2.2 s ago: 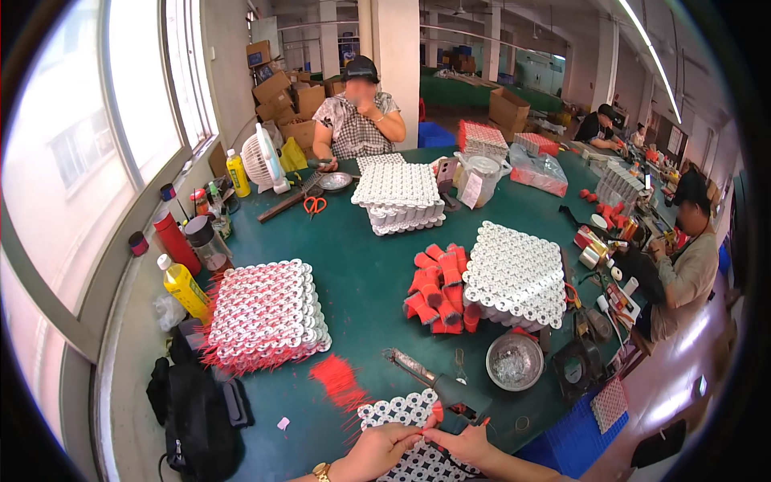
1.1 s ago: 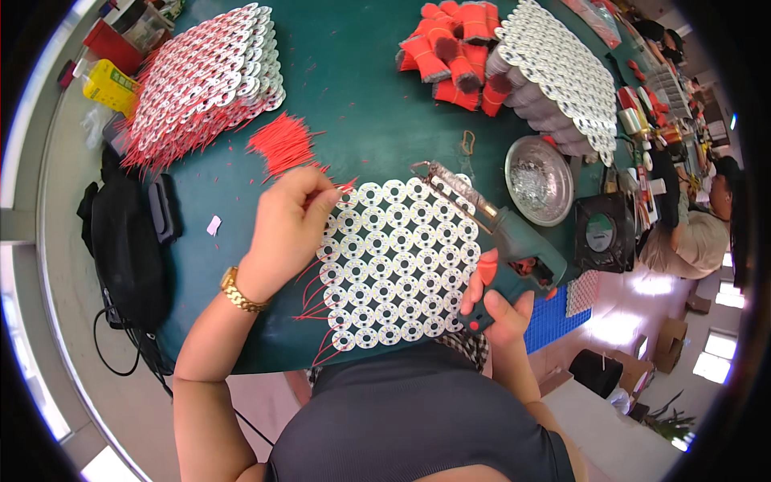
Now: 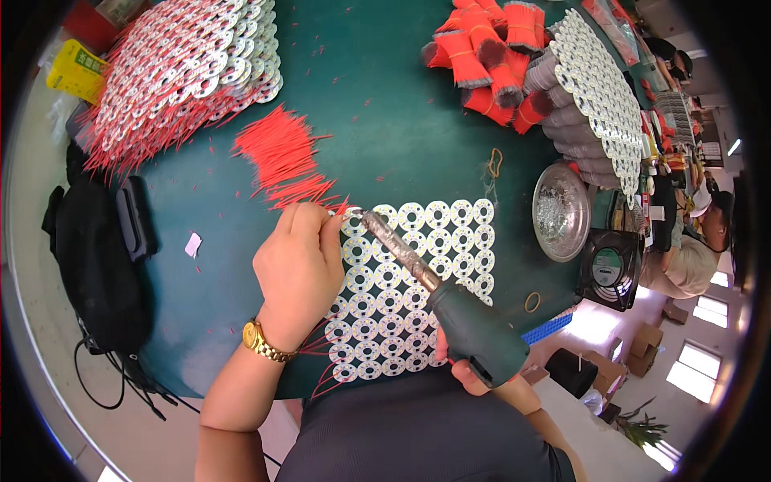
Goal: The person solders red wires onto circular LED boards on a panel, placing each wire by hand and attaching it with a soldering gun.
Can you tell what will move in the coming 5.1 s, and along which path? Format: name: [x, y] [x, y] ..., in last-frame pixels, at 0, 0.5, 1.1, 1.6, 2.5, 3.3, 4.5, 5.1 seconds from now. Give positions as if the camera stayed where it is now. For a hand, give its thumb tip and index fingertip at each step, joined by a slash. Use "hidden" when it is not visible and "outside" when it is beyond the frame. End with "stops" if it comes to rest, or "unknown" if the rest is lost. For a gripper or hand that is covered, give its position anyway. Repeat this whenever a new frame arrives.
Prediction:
dark green soldering gun: [453, 304] [457, 291] [476, 289] [493, 281] [469, 294] [487, 296] [458, 306] [460, 303]
small bunch of red wires: [341, 207] [346, 205] [343, 201] [355, 221] [354, 233] [264, 215] [352, 250] [353, 249]
left hand: [333, 218]/[324, 225] [342, 217]/[330, 224] [337, 213]/[325, 220] [340, 227]/[330, 238] [340, 234]/[328, 240] [262, 225]/[255, 238] [340, 245]/[326, 255] [341, 243]/[326, 255]
right hand: [437, 359]/[441, 348] [443, 370]/[442, 347] [451, 376]/[449, 303] [491, 358]/[473, 294] [469, 373]/[453, 334] [493, 369]/[458, 314] [461, 385]/[444, 329] [461, 374]/[446, 333]

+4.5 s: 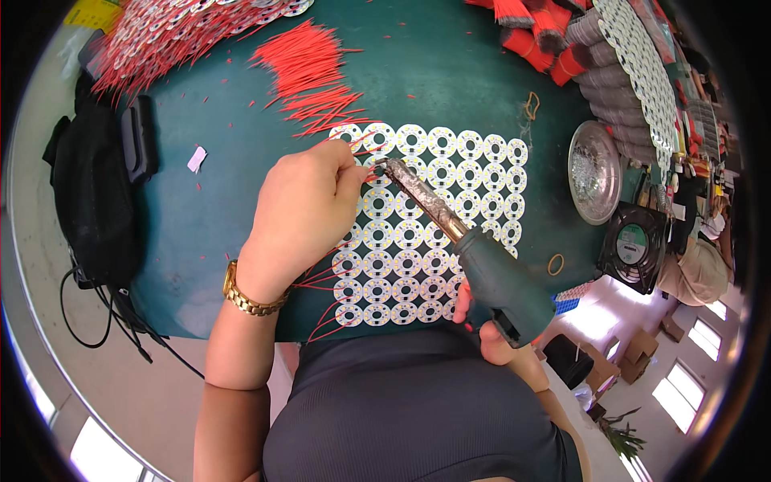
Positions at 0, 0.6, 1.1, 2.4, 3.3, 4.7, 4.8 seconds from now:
dark green soldering gun: [479, 254] [483, 249] [512, 253] [482, 260] [525, 284] [465, 278] [466, 279]
small bunch of red wires: [370, 176] [371, 174] [365, 174] [378, 185] [321, 171] [364, 195] [367, 194]
left hand: [357, 169]/[341, 179] [358, 167]/[341, 179] [354, 170]/[330, 184] [366, 178]/[350, 187] [316, 177]/[297, 183] [351, 192]/[335, 205] [354, 192]/[337, 203]
right hand: [476, 343]/[460, 281] [479, 329]/[462, 284] [510, 345]/[481, 270] [477, 344]/[464, 292] [491, 342]/[490, 287] [440, 341]/[441, 311] [443, 338]/[444, 310]

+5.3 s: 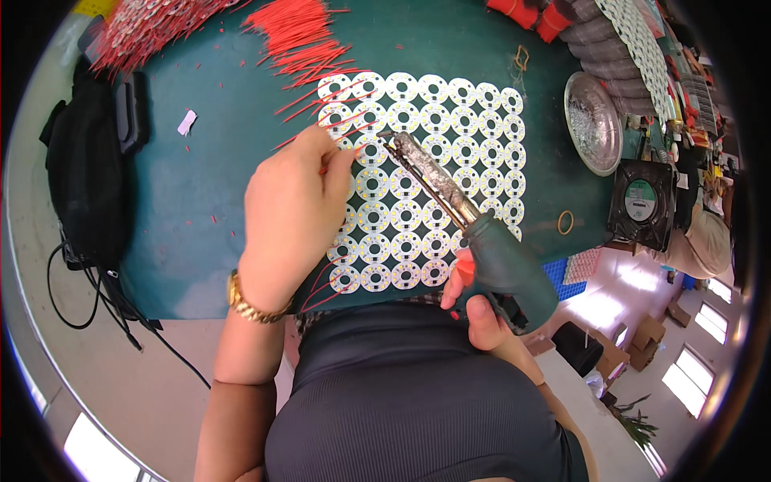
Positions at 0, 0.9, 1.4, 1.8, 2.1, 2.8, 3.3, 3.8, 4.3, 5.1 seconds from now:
dark green soldering gun: [490, 239] [484, 255] [482, 257] [506, 261] [524, 257] [480, 274] [471, 275] [475, 274] [512, 279] [492, 282]
small bunch of red wires: [360, 149] [369, 157] [371, 156] [363, 160] [348, 167] [359, 181] [359, 181] [360, 181] [358, 188] [368, 194]
left hand: [345, 153]/[329, 165] [357, 159]/[339, 172] [360, 158]/[344, 169] [352, 156]/[336, 166] [328, 172]/[326, 174] [345, 188]/[335, 193] [345, 185]/[338, 192] [344, 182]/[335, 191] [342, 196]/[339, 201] [352, 202]/[349, 204]
right hand: [462, 301]/[455, 272] [459, 323]/[455, 290] [454, 310]/[459, 292] [466, 314]/[462, 288] [496, 324]/[476, 277] [459, 344]/[452, 290] [449, 331]/[451, 307] [452, 322]/[454, 304] [481, 344]/[464, 307] [469, 360]/[472, 307]

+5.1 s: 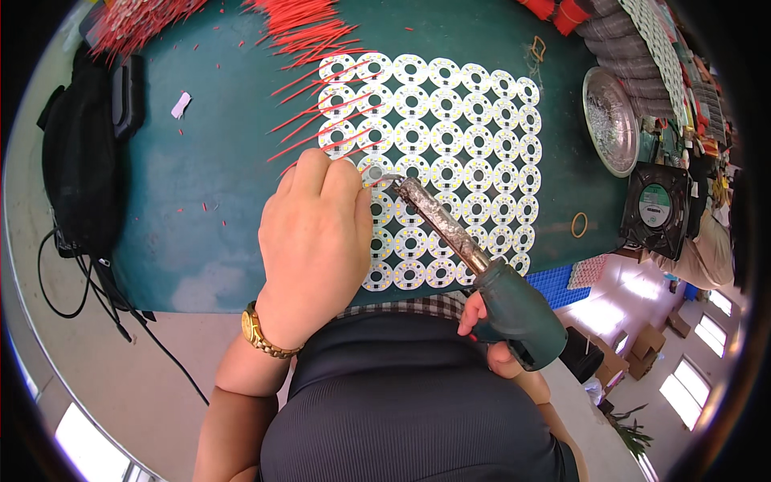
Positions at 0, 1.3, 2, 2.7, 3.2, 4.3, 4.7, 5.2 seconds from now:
dark green soldering gun: [501, 284] [560, 213] [545, 195] [571, 208] [512, 295] [473, 295] [499, 297] [518, 304]
small bunch of red wires: hidden hidden [321, 35] [358, 103] [351, 212] [351, 216] [352, 216] [376, 222]
left hand: [353, 193]/[349, 195] [310, 64]/[298, 34] [304, 49]/[302, 41] [320, 125]/[322, 134] [333, 221]/[322, 227] [334, 219]/[318, 225] [333, 220]/[316, 226] [358, 233]/[349, 233]
right hand: [474, 368]/[478, 310] [572, 274]/[512, 221] [561, 252]/[500, 203] [574, 274]/[519, 220] [492, 359]/[468, 311] [451, 367]/[451, 316] [483, 372]/[461, 299] [493, 375]/[469, 320]

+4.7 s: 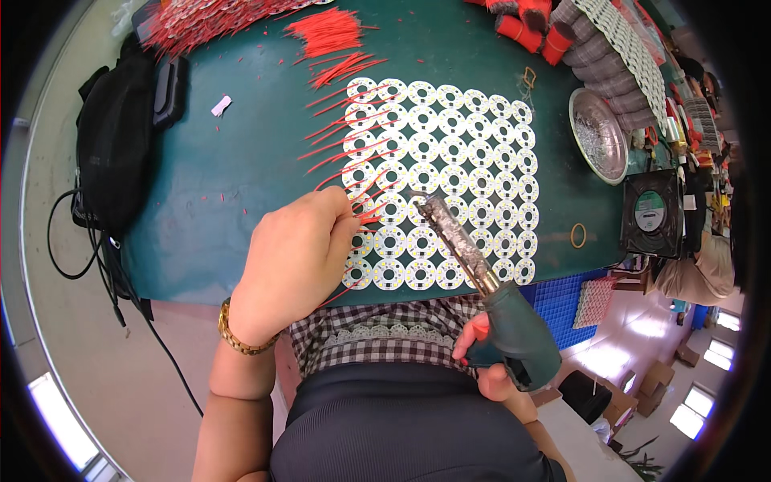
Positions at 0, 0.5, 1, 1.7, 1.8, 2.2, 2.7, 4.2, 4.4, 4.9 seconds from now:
dark green soldering gun: [507, 306] [526, 315] [503, 319] [509, 321] [510, 319] [508, 318] [503, 317] [521, 330] [509, 335] [514, 331]
small bunch of red wires: [367, 219] [390, 220] [387, 220] [387, 225] [389, 225] [392, 225] [390, 225] [378, 241] stops
left hand: [349, 222]/[334, 227] [372, 231]/[365, 228] [373, 225]/[364, 228] [370, 230]/[361, 234] [371, 231]/[361, 236] [374, 229]/[362, 236] [375, 233]/[364, 240] [360, 247]/[354, 258] stops
right hand: [493, 381]/[468, 314] [503, 385]/[477, 336] [489, 394]/[473, 332] [493, 392]/[477, 329] [493, 387]/[474, 327] [495, 391]/[473, 332] [487, 389]/[472, 337] [486, 380]/[476, 359] [475, 386]/[474, 362] [482, 383]/[471, 352]

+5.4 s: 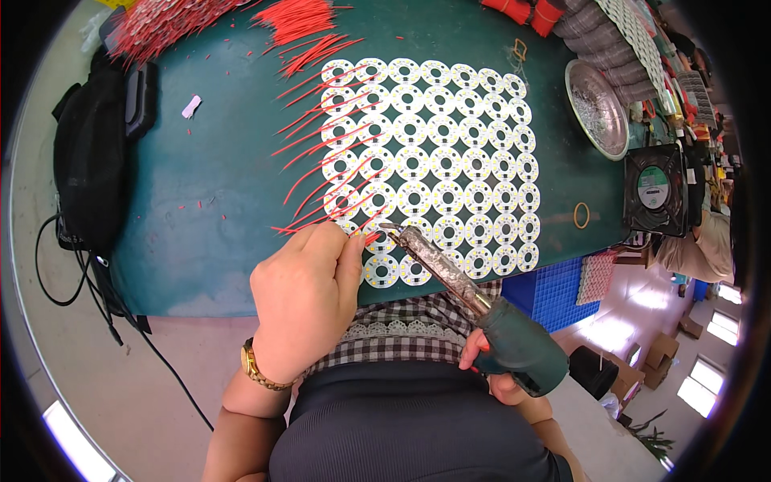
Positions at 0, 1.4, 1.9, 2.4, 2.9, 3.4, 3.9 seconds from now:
dark green soldering gun: [505, 322] [532, 326] [527, 332] [507, 337] [500, 340] [524, 335] [509, 331]
small bunch of red wires: [370, 239] [378, 257] [379, 247] stops
left hand: [356, 241]/[341, 259] [362, 263]/[348, 266] [366, 249]/[348, 263] [357, 248]/[345, 262] stops
right hand: [494, 396]/[474, 334] [507, 364]/[483, 350] [500, 394]/[482, 337] [488, 389]/[473, 359] [476, 367]/[476, 363] [482, 389]/[483, 351] [490, 399]/[475, 354]

